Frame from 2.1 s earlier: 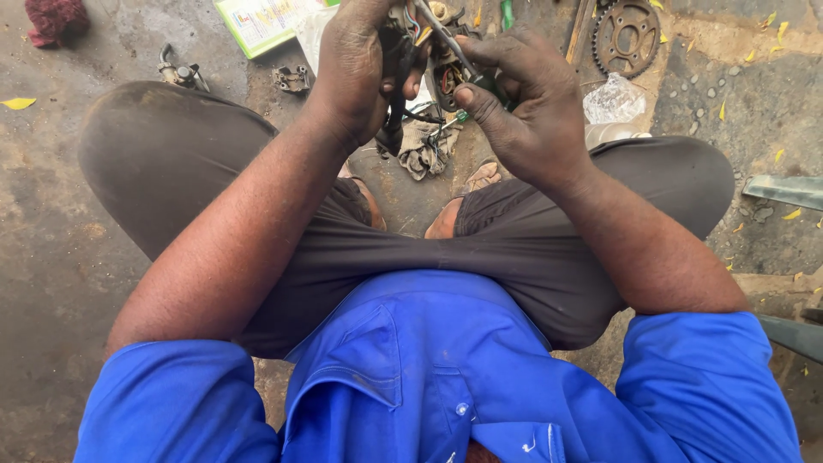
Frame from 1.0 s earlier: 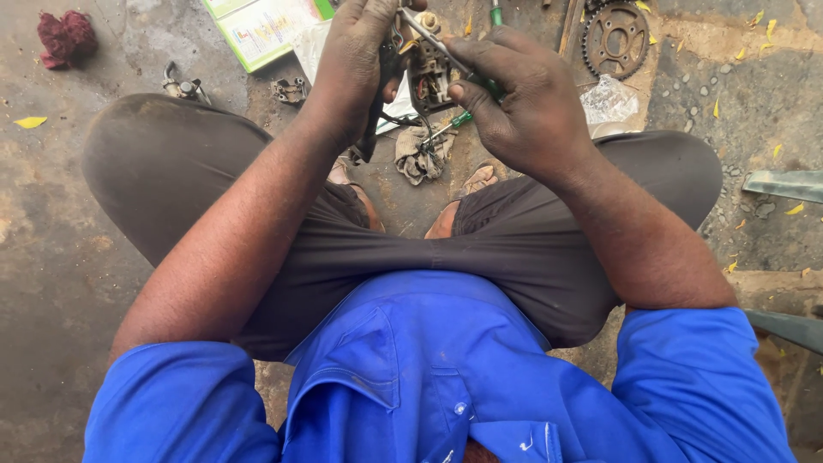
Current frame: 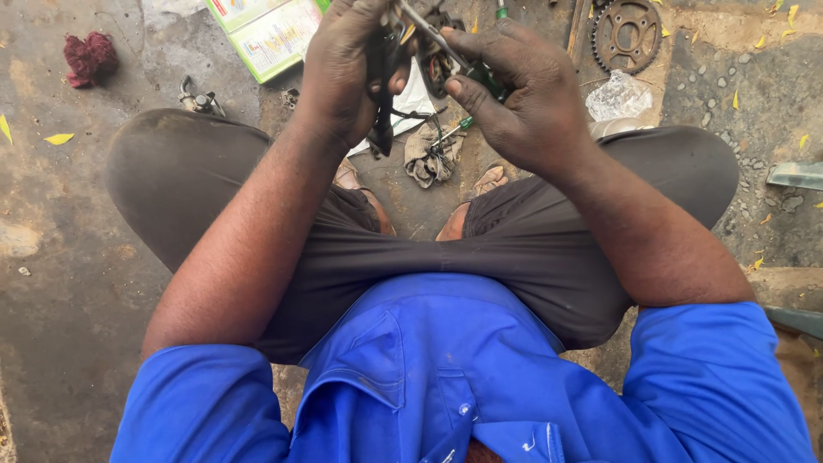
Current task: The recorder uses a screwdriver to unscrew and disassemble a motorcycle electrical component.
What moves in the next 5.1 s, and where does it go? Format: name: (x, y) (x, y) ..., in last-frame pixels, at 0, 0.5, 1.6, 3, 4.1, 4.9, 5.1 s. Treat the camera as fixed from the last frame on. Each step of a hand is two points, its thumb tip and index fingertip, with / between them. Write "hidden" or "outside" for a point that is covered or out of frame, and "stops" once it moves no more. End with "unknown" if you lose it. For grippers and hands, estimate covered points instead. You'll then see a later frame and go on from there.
black handlebar switch with wires and white connector: (409, 64) (411, 68) (420, 65) (483, 115) (429, 77) (420, 70) (418, 70)
green-handled screwdriver: (465, 64) (498, 58) (481, 68) (552, 73) (478, 77) (440, 74) (443, 74)
left hand: outside/(393, 7) outside outside/(400, 4) (459, 56)/(483, 76) (382, 9)/(413, 25) (381, 7)/(402, 32) (386, 11)/(404, 32)
right hand: (451, 87)/(448, 35) (489, 80)/(492, 35) (473, 86)/(475, 56) (490, 100)/(514, 74) (468, 91)/(463, 43) (431, 92)/(435, 43) (442, 94)/(433, 40)

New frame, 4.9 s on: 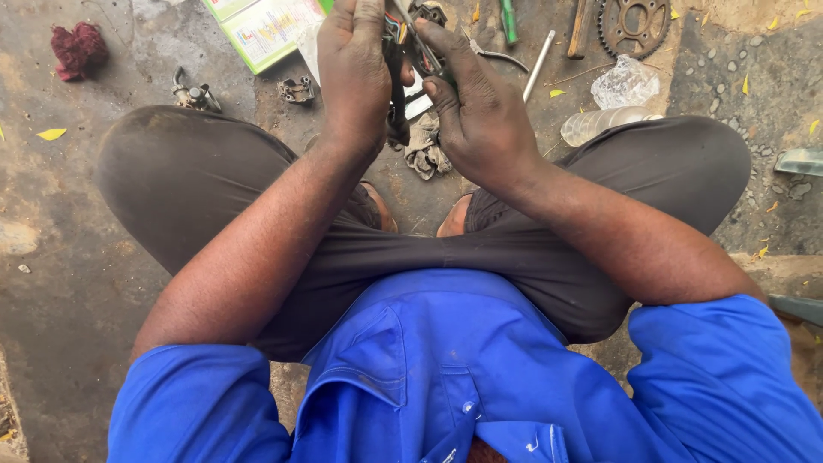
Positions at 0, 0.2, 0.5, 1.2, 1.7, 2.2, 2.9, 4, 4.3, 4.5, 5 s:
black handlebar switch with wires and white connector: (414, 58) (412, 57) (414, 62) (406, 47) (401, 54) (406, 55) (445, 75) (408, 71) (413, 74) (411, 80) (420, 87)
green-handled screwdriver: (433, 62) (437, 61) (448, 60) (439, 46) (445, 54) (450, 59) (476, 37) (432, 71) (457, 62) (466, 52) (469, 53)
left hand: outside/(395, 18) outside/(397, 17) outside/(407, 14) outside/(401, 11) outside/(396, 8) outside/(382, 5) (402, 0)/(424, 24) outside/(388, 26) (376, 0)/(385, 23) (378, 5)/(385, 30) (384, 1)/(405, 36)
right hand: (425, 81)/(427, 29) (437, 83)/(427, 26) (443, 80)/(436, 32) (435, 63)/(434, 14) (439, 74)/(435, 23) (448, 78)/(436, 21) (465, 40)/outside (428, 92)/(419, 35) (443, 73)/(427, 25) (456, 65)/(438, 29) (486, 84)/(467, 47)

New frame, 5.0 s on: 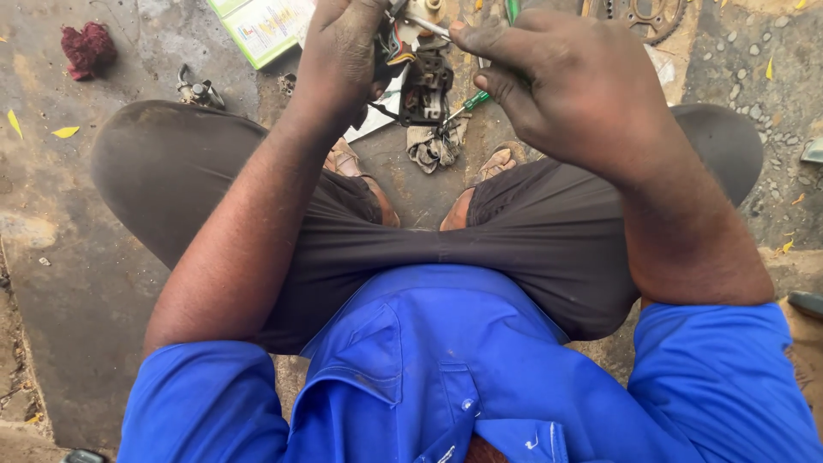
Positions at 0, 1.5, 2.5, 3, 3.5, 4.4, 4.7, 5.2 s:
black handlebar switch with wires and white connector: (418, 75) (400, 50) (455, 62) (434, 20) (425, 7) outside (419, 0) (422, 2)
green-handled screwdriver: (463, 39) hidden hidden hidden hidden (424, 15) stops
green-handled screwdriver: (465, 107) (465, 107) hidden hidden hidden hidden outside outside
left hand: outside/(401, 21) outside/(401, 18) (428, 18)/(469, 63) outside/(458, 6) outside/(447, 11) outside outside outside
right hand: (482, 71)/(461, 32) (504, 25)/(504, 27) unknown

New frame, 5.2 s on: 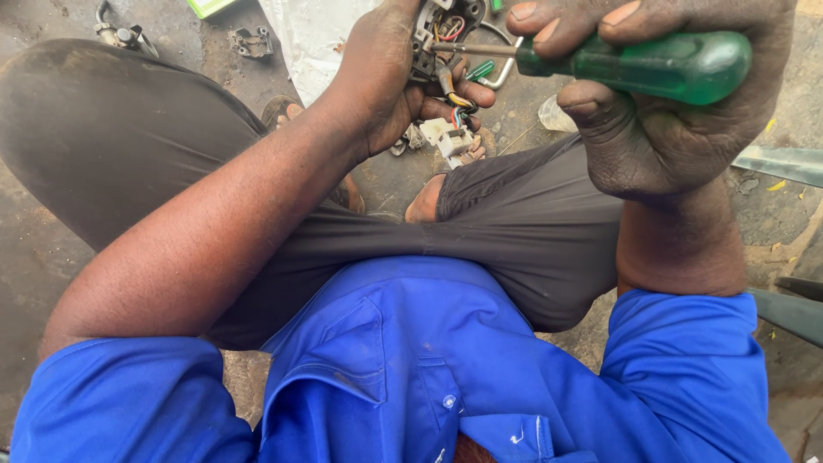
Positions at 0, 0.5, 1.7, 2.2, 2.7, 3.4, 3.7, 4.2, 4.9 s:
black handlebar switch with wires and white connector: (445, 33) (439, 33) (422, 46) (422, 42) (426, 39) (427, 43) stops
green-handled screwdriver: (592, 59) (562, 58) (521, 90) (536, 83) (551, 75) (552, 75) (552, 77) (576, 61) (577, 59)
left hand: outside/(473, 19) outside/(462, 13) outside/(434, 28) outside/(435, 33) outside/(436, 27) outside/(440, 28) stops
right hand: (568, 90)/(621, 34) (534, 96)/(606, 30) (543, 142)/(597, 93) unknown

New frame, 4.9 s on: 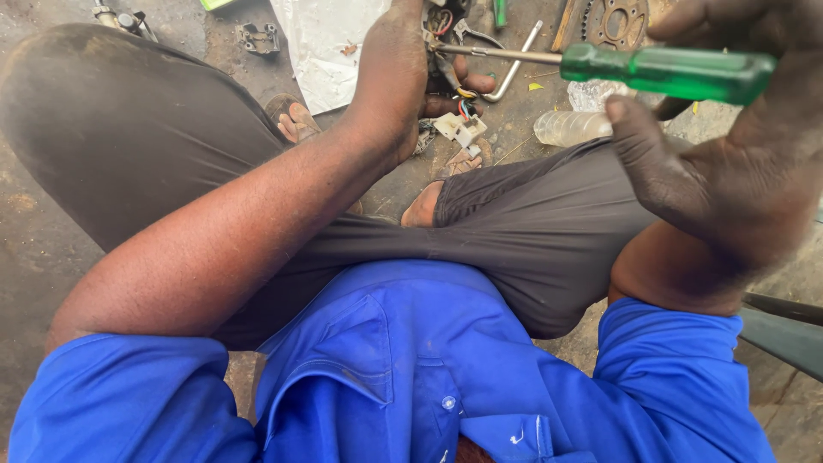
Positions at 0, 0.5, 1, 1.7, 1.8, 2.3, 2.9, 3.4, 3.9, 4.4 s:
black handlebar switch with wires and white connector: (444, 42) (447, 45) (457, 49) (466, 62) (466, 62) (468, 61) (465, 58) (510, 201) (507, 167) (465, 28)
green-handled screwdriver: (602, 64) (611, 67) (603, 57) (510, 76) (510, 78) (513, 78) (534, 67) (485, 27) (528, 37) (606, 55)
left hand: outside/(454, 33) outside/(462, 28) outside/(469, 39) (451, 0)/(481, 35) outside/(481, 34) outside/(480, 38) outside/(492, 55) (536, 162)/(516, 204) (530, 123)/(522, 170) outside/(508, 3)
right hand: (612, 116)/outside (644, 117)/(721, 43) (544, 83)/(564, 72) (473, 88)/(492, 73) (473, 87)/(494, 74) (473, 88)/(491, 71) (487, 71)/(493, 60) (460, 50)/(465, 45) (444, 27)/(454, 22) (533, 24)/(555, 41)

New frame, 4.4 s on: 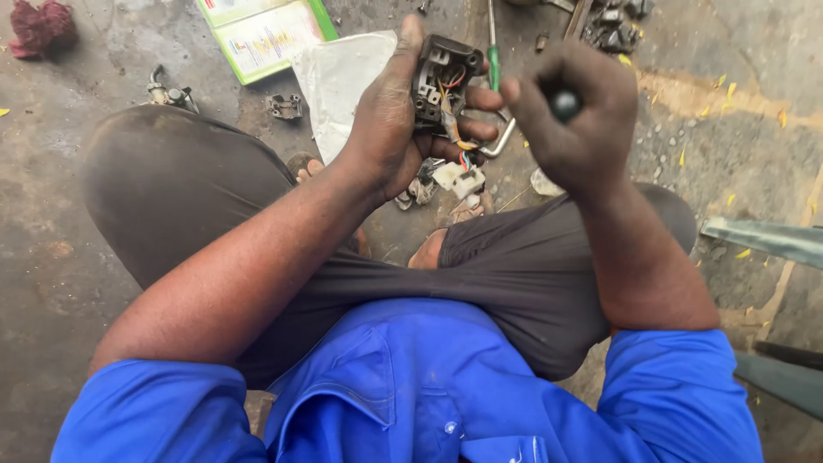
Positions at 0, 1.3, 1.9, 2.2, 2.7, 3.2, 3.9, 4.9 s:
black handlebar switch with wires and white connector: (445, 87) (487, 88) (489, 104) (495, 102) (480, 106) (483, 123) (449, 91) (464, 107)
green-handled screwdriver: (564, 104) (532, 111) (593, 104) (581, 95) (560, 104) (541, 87) hidden hidden
left hand: (404, 14)/(481, 67) (515, 126)/(471, 61) (506, 134)/(483, 52) (509, 134)/(495, 51) (509, 133)/(482, 48) (506, 165)/(490, 93) (467, 109)/(461, 77) (456, 111)/(471, 70)
right hand: (501, 83)/(522, 95) (495, 135)/(486, 98) (531, 136)/(521, 74) (519, 122)/(519, 67) (494, 133)/(503, 68) (493, 73)/(508, 90) (357, 99)/(354, 95) unknown

